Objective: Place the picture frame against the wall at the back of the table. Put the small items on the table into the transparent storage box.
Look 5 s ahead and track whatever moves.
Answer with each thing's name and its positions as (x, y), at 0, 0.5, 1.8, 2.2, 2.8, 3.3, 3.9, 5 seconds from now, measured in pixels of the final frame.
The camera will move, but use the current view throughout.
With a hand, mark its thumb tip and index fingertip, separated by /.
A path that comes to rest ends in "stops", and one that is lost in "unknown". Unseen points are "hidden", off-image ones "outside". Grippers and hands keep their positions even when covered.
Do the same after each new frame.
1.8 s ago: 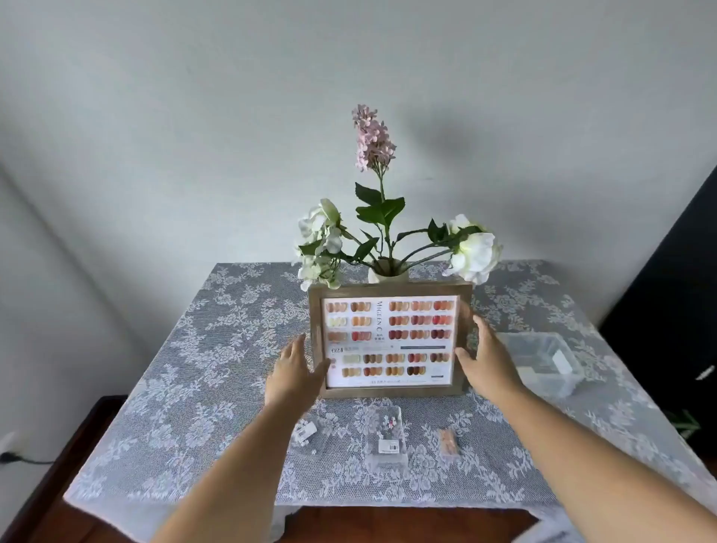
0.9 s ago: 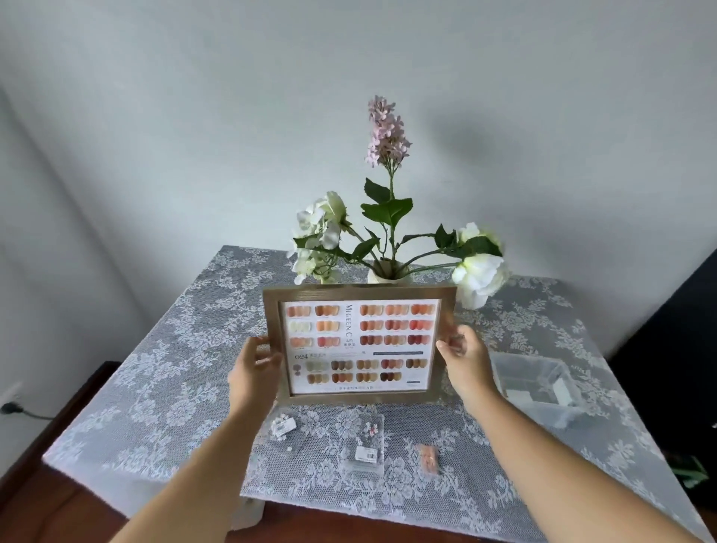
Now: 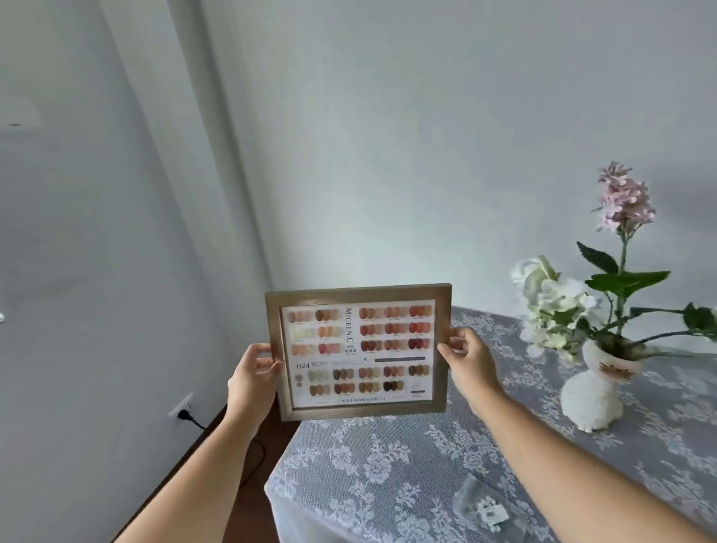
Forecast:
picture frame with nail color chart: (360, 353) (410, 320) (430, 286) (430, 292) stops
clear bag of white beads: (490, 512) (490, 512) (490, 512) (490, 512) (490, 512) (490, 512) (490, 512) outside
left hand: (280, 360)/(278, 351) (346, 321)/(347, 313) (382, 282)/(384, 276) (381, 287)/(383, 281) (382, 291)/(374, 277) (466, 387)/(459, 360) (486, 528)/(495, 467) (698, 490)/(704, 495)
right hand: (440, 344)/(445, 339) (476, 320)/(480, 317) (485, 296)/(489, 292) (484, 303)/(490, 298) (454, 298)/(467, 288) (524, 409)/(531, 395) outside/(589, 500) outside

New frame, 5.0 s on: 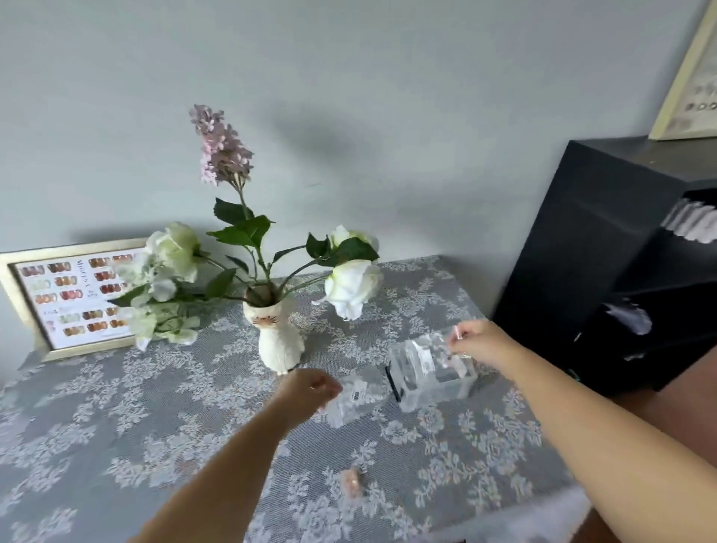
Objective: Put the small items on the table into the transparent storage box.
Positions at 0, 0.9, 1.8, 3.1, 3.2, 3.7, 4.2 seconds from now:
clear bag of white beads: (355, 397) (392, 362) hidden hidden hidden hidden hidden
clear labeled bag of pink beads: (431, 354) (431, 375) (429, 371) hidden hidden hidden hidden
small orange-pink packet: (351, 484) (351, 484) (351, 484) (377, 376) (392, 370) (415, 380) (415, 380)
left hand: (332, 392)/(336, 394) (385, 352)/(389, 351) (374, 396)/(373, 374) (387, 373)/(384, 375) (401, 363)/(395, 363) (413, 362)/(402, 343) (308, 390)/(294, 371)
right hand: (449, 348)/(447, 347) (457, 369)/(452, 365) (431, 381)/(414, 334) (446, 390)/(421, 331) (446, 390)/(426, 334) (447, 390)/(426, 332) (363, 385)/(356, 353)

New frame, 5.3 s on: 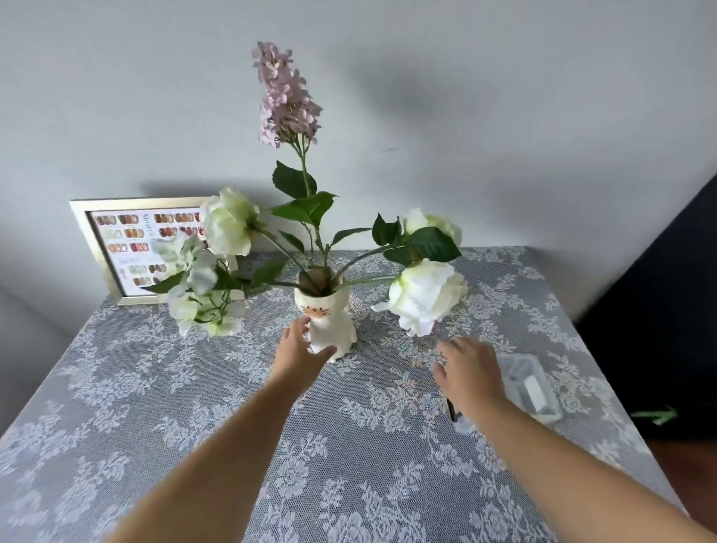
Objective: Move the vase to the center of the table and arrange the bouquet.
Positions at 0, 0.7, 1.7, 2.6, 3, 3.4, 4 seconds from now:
white cat vase: (327, 318) (326, 319) (331, 237) (338, 256) (324, 258) stops
white and pink flower bouquet: (310, 230) (315, 232) (321, 162) (326, 187) (316, 179) stops
left hand: (335, 351)/(309, 319) (330, 358)/(313, 316) (326, 274)/(313, 264) (329, 277)/(315, 271) (317, 290)/(304, 261) (306, 263)/(291, 238) (308, 224)/(275, 198)
right hand: (432, 357)/(438, 347) (328, 349)/(346, 313) (327, 271)/(342, 239) (332, 275)/(344, 249) (339, 285)/(345, 262) (359, 241)/(360, 230) (391, 199)/(433, 191)

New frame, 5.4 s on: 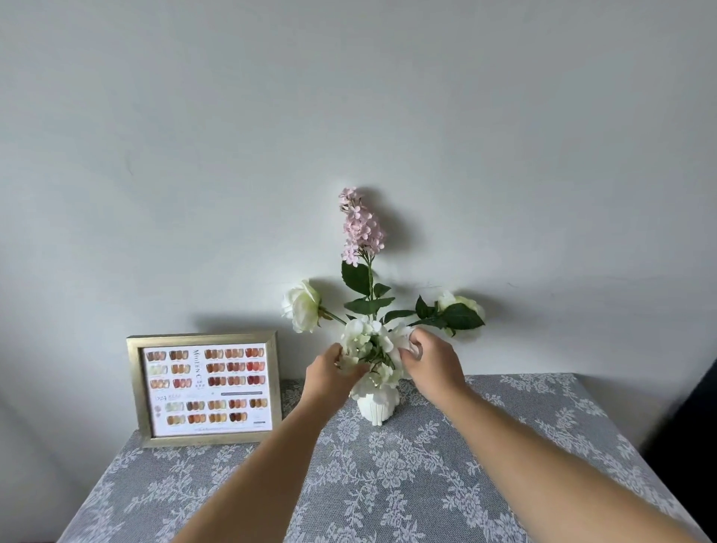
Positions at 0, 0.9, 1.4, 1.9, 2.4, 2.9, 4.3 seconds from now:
left hand: (366, 363)/(349, 366) (314, 311)/(289, 294) (304, 306)/(290, 299) (317, 300)/(317, 300) (338, 311)/(338, 313) (325, 330)/(324, 333) (364, 319)/(357, 315)
right hand: (403, 350)/(416, 356) (389, 308)/(385, 294) (387, 284)/(386, 284) (386, 274)/(389, 281) (385, 282)/(388, 280) (446, 317)/(457, 320) (389, 318)/(398, 315)

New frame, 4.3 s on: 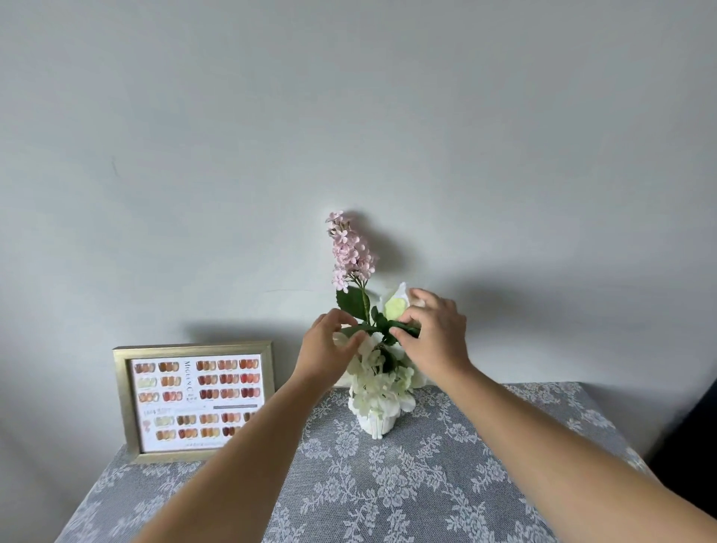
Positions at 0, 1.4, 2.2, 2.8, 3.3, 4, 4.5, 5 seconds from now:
left hand: (365, 331)/(358, 327) (351, 302)/(351, 309) (351, 344)/(319, 326) (358, 379)/(335, 331) (367, 371)/(338, 326) (369, 363)/(343, 319) (371, 366)/(344, 318) (371, 364)/(351, 318)
right hand: (391, 329)/(401, 326) (391, 322)/(399, 327) (383, 335)/(399, 314) (390, 342)/(391, 343) (392, 301)/(399, 306) (357, 296)/(370, 290) (365, 318)/(375, 317) (366, 311)/(371, 311)

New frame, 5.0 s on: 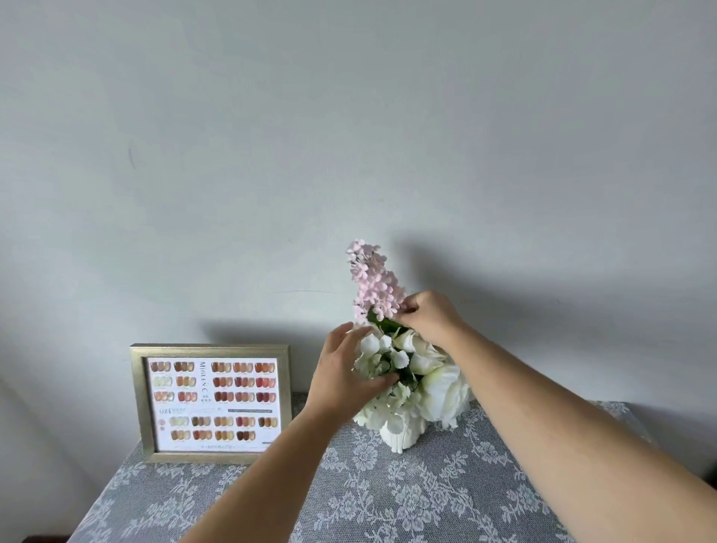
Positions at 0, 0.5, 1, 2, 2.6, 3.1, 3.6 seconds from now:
left hand: (395, 379)/(374, 326) (394, 386)/(360, 327) (387, 393)/(353, 329) (388, 396)/(356, 340) (385, 395)/(358, 341) (392, 433)/(391, 376) (382, 450)/(360, 390)
right hand: (391, 318)/(396, 319) (416, 320)/(415, 317) (426, 322)/(421, 311) (444, 406)/(489, 365) (431, 402)/(478, 366) (414, 438)/(450, 390) (433, 460)/(469, 411)

